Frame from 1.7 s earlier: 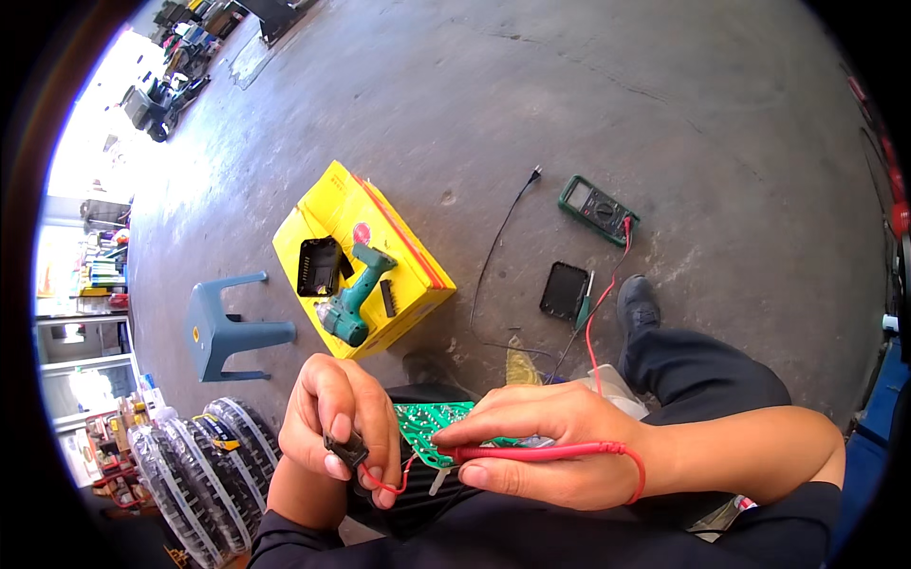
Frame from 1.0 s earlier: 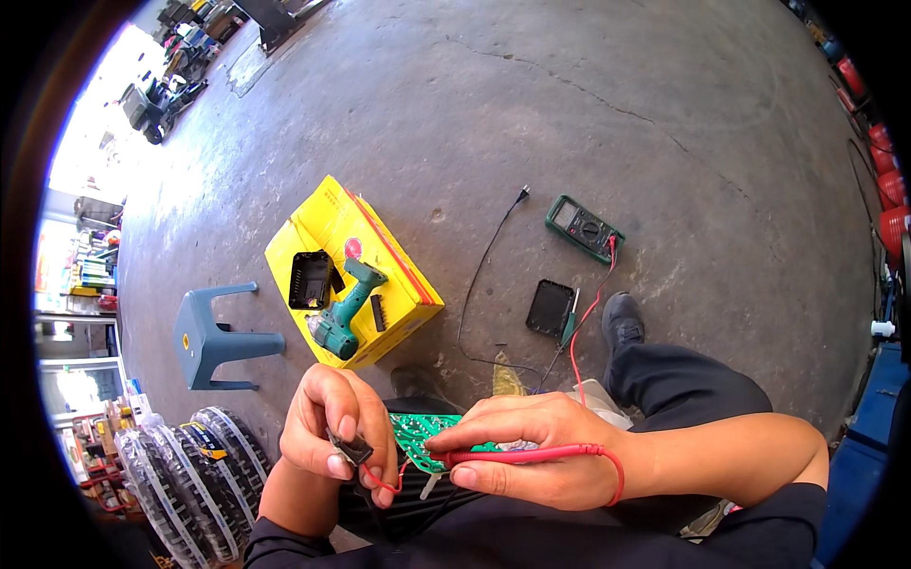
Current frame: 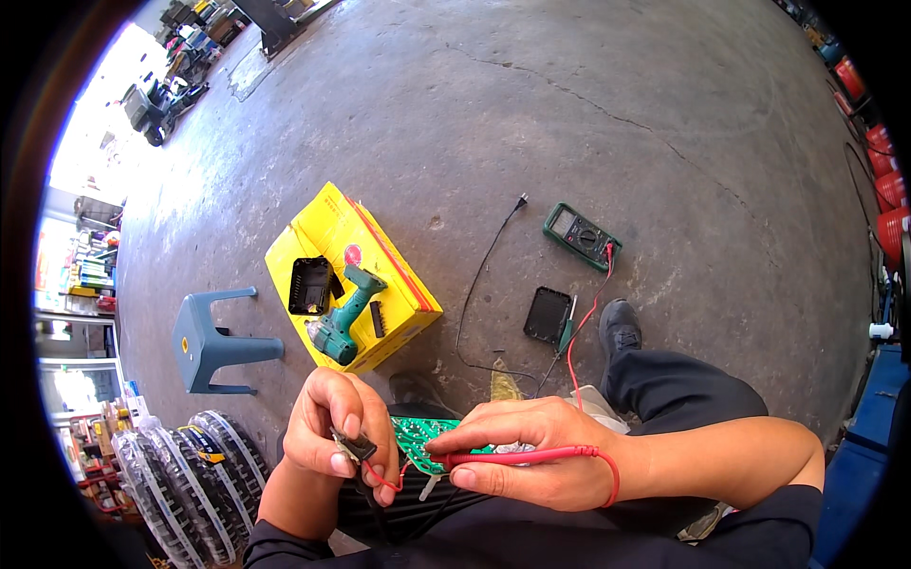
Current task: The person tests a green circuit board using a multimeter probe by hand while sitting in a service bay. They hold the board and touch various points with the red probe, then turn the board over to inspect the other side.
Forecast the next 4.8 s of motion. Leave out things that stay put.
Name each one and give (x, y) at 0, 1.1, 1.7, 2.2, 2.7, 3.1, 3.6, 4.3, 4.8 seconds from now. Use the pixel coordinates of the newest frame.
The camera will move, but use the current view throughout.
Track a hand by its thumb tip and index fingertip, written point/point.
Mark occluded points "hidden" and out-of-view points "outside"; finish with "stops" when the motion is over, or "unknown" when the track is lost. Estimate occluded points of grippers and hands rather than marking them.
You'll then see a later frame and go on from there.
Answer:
green circuit board with wired connector: (430, 442) (422, 445) (455, 399) (443, 385) (450, 381) (444, 379) (432, 374) (427, 360) (422, 370)
red multimeter probe: (518, 457) (515, 453) (517, 430) (532, 416) (559, 356) (533, 378) (515, 368) (512, 340) (517, 352)
black multimeter probe: (367, 495) (368, 495) (439, 410) (474, 389) (527, 319) (498, 343) (472, 331) (481, 301) (482, 317)
left hand: (342, 475)/(343, 431) (344, 469)/(349, 423) (414, 370)/(408, 317) (413, 376)/(407, 305) (423, 371)/(432, 311) (421, 362)/(424, 312) (413, 354)/(407, 302) (434, 373)/(424, 331) (398, 350)/(412, 308)
right hand: (463, 481)/(443, 453) (463, 477)/(438, 450) (457, 450)/(460, 403) (476, 429)/(477, 398) (505, 337)/(506, 333) (472, 368)/(463, 350) (461, 353)/(464, 359) (469, 322)/(469, 335) (469, 339)/(468, 345)

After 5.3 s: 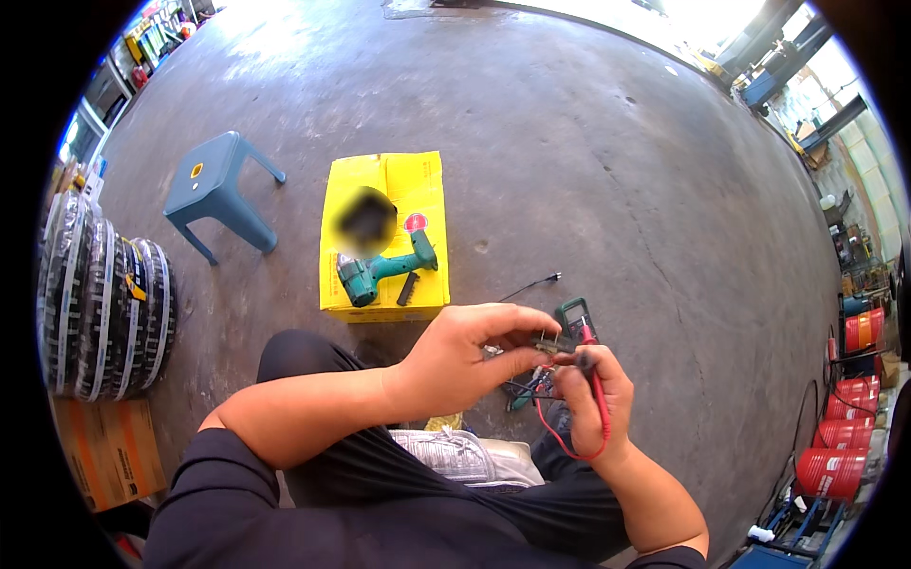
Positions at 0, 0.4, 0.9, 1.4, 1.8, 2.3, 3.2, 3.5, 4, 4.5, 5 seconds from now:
green circuit board with wired connector: (521, 353) (521, 361) (514, 379) (520, 387) (518, 385) (512, 375) (516, 375) (517, 377) (528, 397) (526, 394) (527, 388)
red multimeter probe: (598, 387) (621, 385) (608, 403) (610, 399) (609, 398) (604, 393) (600, 389) (608, 375) (604, 394) stops
black multimeter probe: (585, 364) (598, 364) (588, 384) (593, 382) (592, 382) (585, 372) (579, 363) (579, 359) (559, 385) stops
left hand: (539, 363)/(552, 332) (534, 376)/(553, 349) (518, 375)/(550, 358) (531, 390)/(551, 373) (533, 392)/(548, 373) (530, 386)/(548, 364) (539, 389)/(551, 360) (536, 387)/(550, 362) (530, 416)/(556, 371) (524, 423)/(544, 366) (529, 406)/(549, 371)
right hand: (567, 367)/(562, 363) (611, 371)/(586, 366) (545, 414)/(572, 375) (553, 405)/(575, 373) (556, 400)/(577, 373) (553, 390)/(573, 373) (552, 380)/(568, 370) (584, 361)/(575, 367) (570, 380)/(566, 380) stops

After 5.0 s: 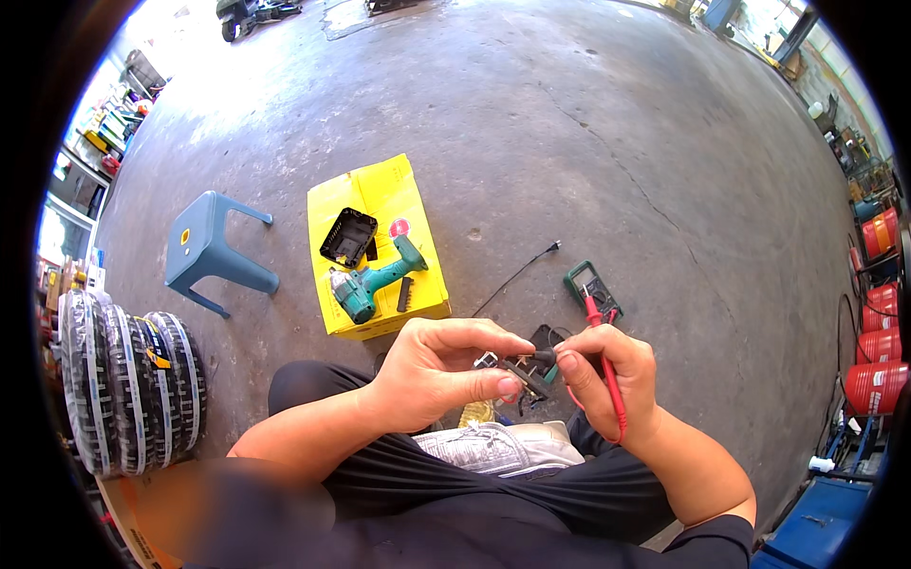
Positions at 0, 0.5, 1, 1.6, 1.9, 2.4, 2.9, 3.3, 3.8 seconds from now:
red multimeter probe: (606, 363) (601, 367) (598, 372) (603, 373) (605, 377) (660, 363) (592, 444) (558, 402) (595, 400)
black multimeter probe: (547, 356) (543, 350) (541, 358) (541, 362) (542, 360) (557, 361) (542, 324) (535, 317) (536, 341)
left hand: (511, 391)/(528, 351) (507, 365)/(525, 336) (505, 391)/(523, 345) (510, 398)/(526, 352) (511, 390)/(524, 349) (504, 376)/(514, 335) (481, 322)/(487, 296) (490, 320)/(489, 296) (512, 369)/(513, 332)
right hand: (558, 361)/(562, 355) (550, 363)/(556, 353) (549, 370)/(554, 362) (551, 372)/(555, 359) (552, 372)/(558, 357) (650, 325)/(619, 299) (558, 435)/(563, 411) (538, 388)/(545, 369) (568, 391)/(561, 373)

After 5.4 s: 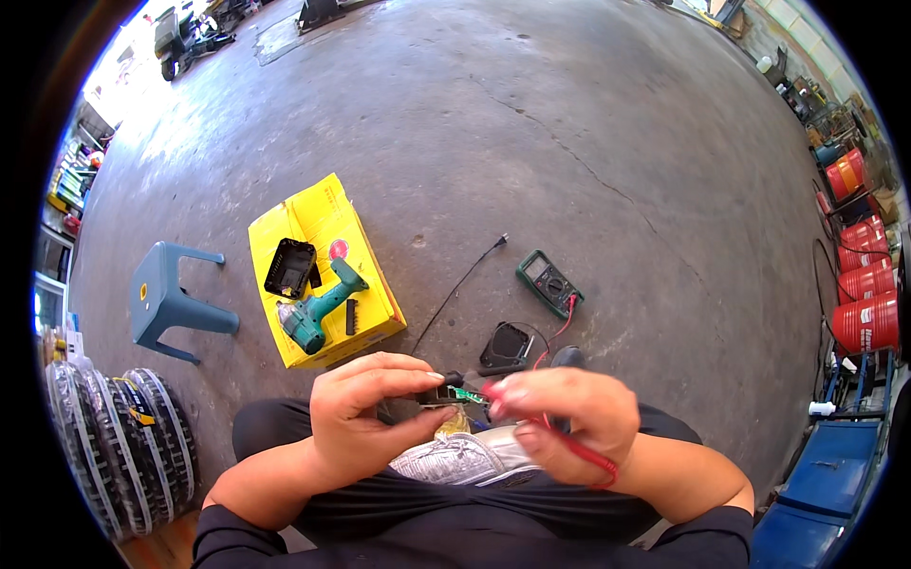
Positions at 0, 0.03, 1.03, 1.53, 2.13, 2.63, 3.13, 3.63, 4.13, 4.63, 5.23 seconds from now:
green circuit board with wired connector: (458, 395) (458, 395) (410, 384) (450, 378) (450, 358) (446, 380) (450, 382) (427, 347) stops
red multimeter probe: (552, 430) (558, 413) (500, 373) (548, 360) (554, 356) (547, 358) (554, 346) (545, 364) (548, 364) stops
black multimeter probe: (454, 380) (466, 375) (473, 363) (520, 326) (531, 325) (523, 332) (532, 320) (505, 332) (514, 334) (517, 329) (518, 328)
left hand: (443, 414)/(438, 381) (442, 413)/(436, 380) (368, 317)/(373, 282) (407, 331)/(438, 337) (451, 391)/(444, 343) (447, 382)/(447, 348) (429, 357)/(443, 346) (394, 325)/(410, 309) (392, 324)/(409, 310) (378, 310)/(406, 304) (370, 306)/(404, 303)
right hand: (518, 427)/(511, 396) (526, 412)/(521, 373) (448, 377)/(455, 365) (491, 344)/(488, 347) (495, 349)/(504, 335) (498, 338)/(501, 325) (505, 323)/(505, 319) (490, 348)/(477, 355) (496, 359)/(481, 350) (498, 353)/(482, 347) (500, 352)/(486, 347)

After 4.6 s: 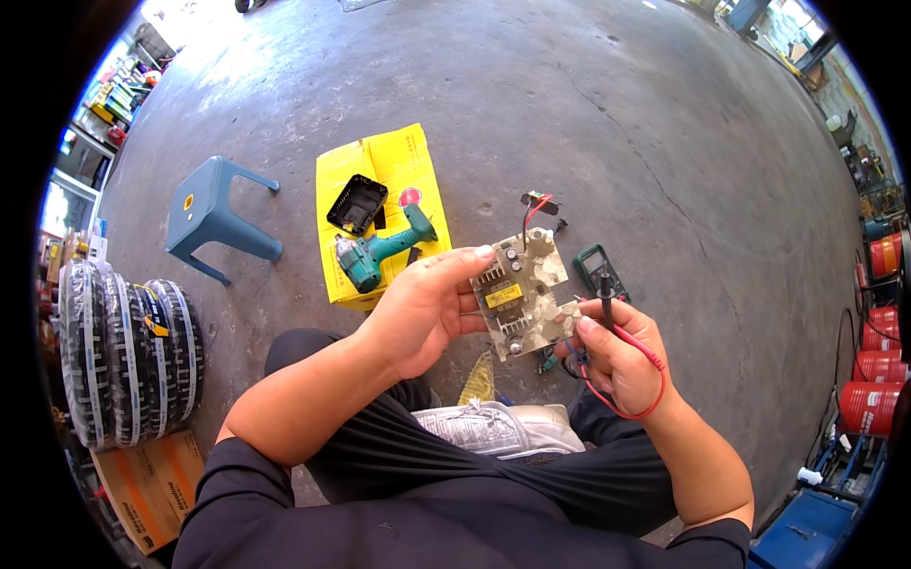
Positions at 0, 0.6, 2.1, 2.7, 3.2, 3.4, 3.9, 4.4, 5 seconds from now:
green circuit board with wired connector: (520, 294) (521, 296) (521, 298) (529, 291) (510, 291) (498, 306) (488, 285) (473, 268) (468, 269)
red multimeter probe: (629, 339) (631, 340) (638, 342) (637, 341) (590, 365) (581, 376) (607, 345) (574, 370) (567, 374)
black multimeter probe: (606, 303) (607, 303) (611, 299) (612, 301) (554, 341) (545, 355) (587, 305) (550, 345) (538, 352)
right hand: (585, 321)/(568, 313) (586, 321)/(571, 314) (590, 319)/(570, 319) (590, 319)/(576, 314) (546, 353)/(550, 332) (533, 363)/(537, 341) (572, 320)/(556, 324) (512, 373)/(514, 330) (511, 377)/(515, 369)

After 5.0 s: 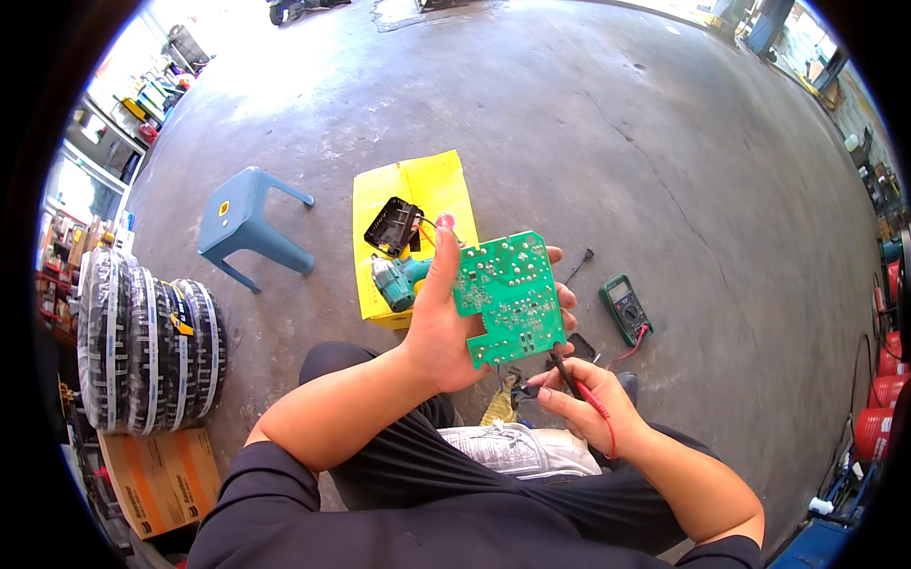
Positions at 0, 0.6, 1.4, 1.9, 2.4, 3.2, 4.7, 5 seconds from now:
green circuit board with wired connector: (510, 296) (508, 302) (509, 302) hidden hidden (513, 312) (583, 345) (616, 329)
red multimeter probe: (591, 397) (607, 378) (610, 378) (610, 378) (610, 379) (610, 377) (662, 354) (688, 344)
black multimeter probe: (565, 376) (587, 353) (588, 350) (587, 351) (587, 351) (589, 352) (651, 319) (677, 303)
right hand: (539, 398)/(543, 391) (565, 371)/(566, 371) (571, 370)/(569, 364) (571, 370)/(569, 364) (571, 371)/(569, 365) (571, 370)/(569, 366) (626, 323)/(625, 330) (660, 303)/(654, 315)

